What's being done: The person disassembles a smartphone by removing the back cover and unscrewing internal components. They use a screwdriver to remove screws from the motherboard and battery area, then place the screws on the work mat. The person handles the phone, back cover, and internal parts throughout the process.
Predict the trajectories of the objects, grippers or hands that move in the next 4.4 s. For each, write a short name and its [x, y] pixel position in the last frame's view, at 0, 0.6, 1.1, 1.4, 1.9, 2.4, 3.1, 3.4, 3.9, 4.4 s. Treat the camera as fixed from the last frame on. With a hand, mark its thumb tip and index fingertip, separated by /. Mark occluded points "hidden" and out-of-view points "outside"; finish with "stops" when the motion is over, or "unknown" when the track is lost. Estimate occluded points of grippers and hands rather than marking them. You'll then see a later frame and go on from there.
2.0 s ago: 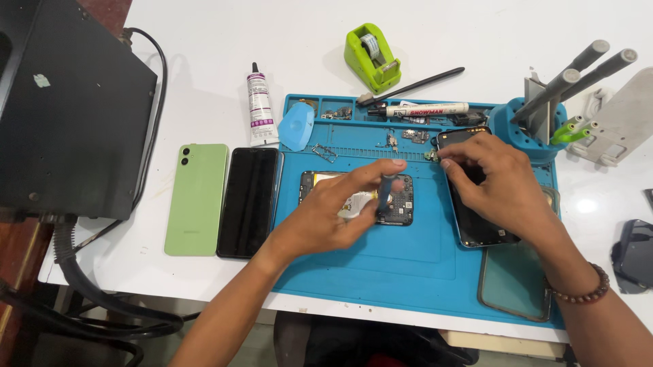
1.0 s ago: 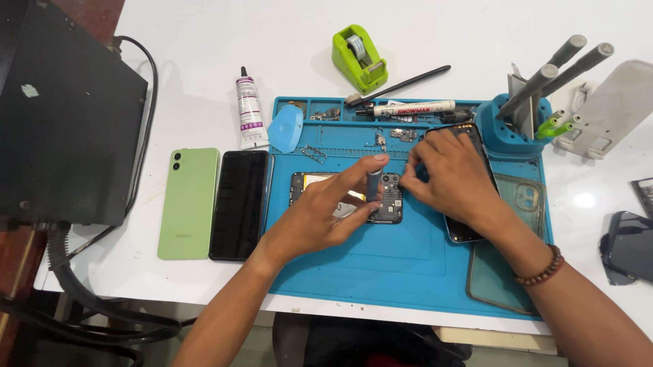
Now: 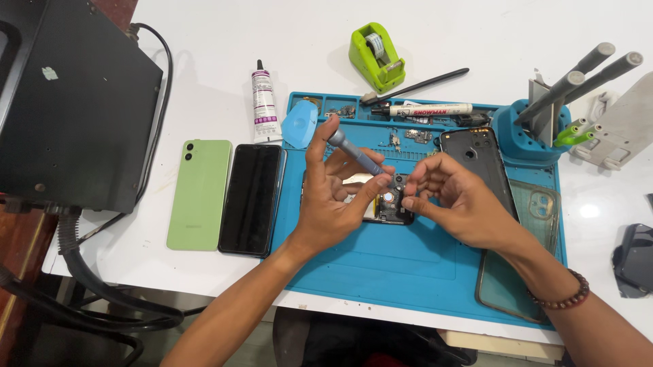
blue-gray precision screwdriver: [359, 157] [365, 161] [384, 179] [385, 184] [387, 188] [391, 199] [389, 191] [346, 151] [347, 150] [352, 129]
left hand: [383, 183]/[336, 118] [387, 188]/[345, 126] [390, 205]/[385, 149] [388, 212]/[394, 152] [387, 218]/[397, 159] [379, 223]/[405, 176] [389, 217]/[401, 163] [365, 172]/[333, 111] [364, 168]/[329, 110] [368, 148]/[329, 83]
right hand: [410, 205]/[413, 184] [413, 201]/[418, 176] [404, 214]/[408, 185] [405, 222]/[397, 197] [405, 224]/[397, 197] [421, 201]/[424, 164] [432, 171]/[432, 159] [410, 163]/[412, 153] [418, 146]/[424, 142] [428, 153]/[424, 144]

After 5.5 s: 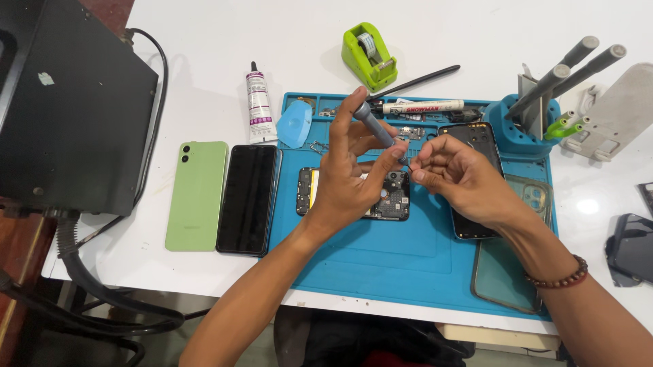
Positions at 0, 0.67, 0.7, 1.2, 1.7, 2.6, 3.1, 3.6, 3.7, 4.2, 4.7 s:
blue-gray precision screwdriver: [379, 131] [403, 151] [403, 151] [411, 160] [411, 159] [565, 149] [582, 149] [593, 151] [598, 152] [593, 147] [588, 142]
left hand: [400, 152]/[360, 88] [405, 178]/[414, 121] [405, 178]/[415, 121] [407, 186]/[427, 131] [408, 181]/[427, 125] [551, 172]/[585, 122] [574, 168]/[612, 124] [584, 170]/[627, 128] [587, 172]/[633, 130] [583, 159]/[645, 128] [579, 163]/[624, 113]
right hand: [417, 178]/[421, 163] [416, 188]/[414, 167] [416, 189]/[415, 168] [408, 216]/[413, 161] [452, 182]/[458, 150] [541, 217]/[553, 197] [548, 212]/[563, 198] stops

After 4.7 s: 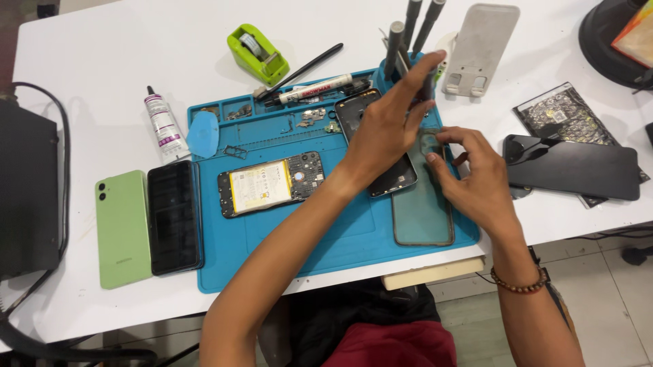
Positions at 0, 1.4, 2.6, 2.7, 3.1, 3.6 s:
blue-gray precision screwdriver: [428, 86] [193, 123] [187, 122] [192, 124] [237, 104] [252, 126]
left hand: [434, 106]/[435, 53] [219, 130]/[152, 94] [216, 131]/[144, 97] [221, 135]/[147, 97] [263, 124]/[191, 75] [278, 143]/[214, 96]
right hand: [429, 155]/[438, 137] [284, 157]/[277, 139] [277, 157]/[279, 150] [273, 157]/[279, 148] [316, 160]/[310, 147] [319, 161]/[318, 127]

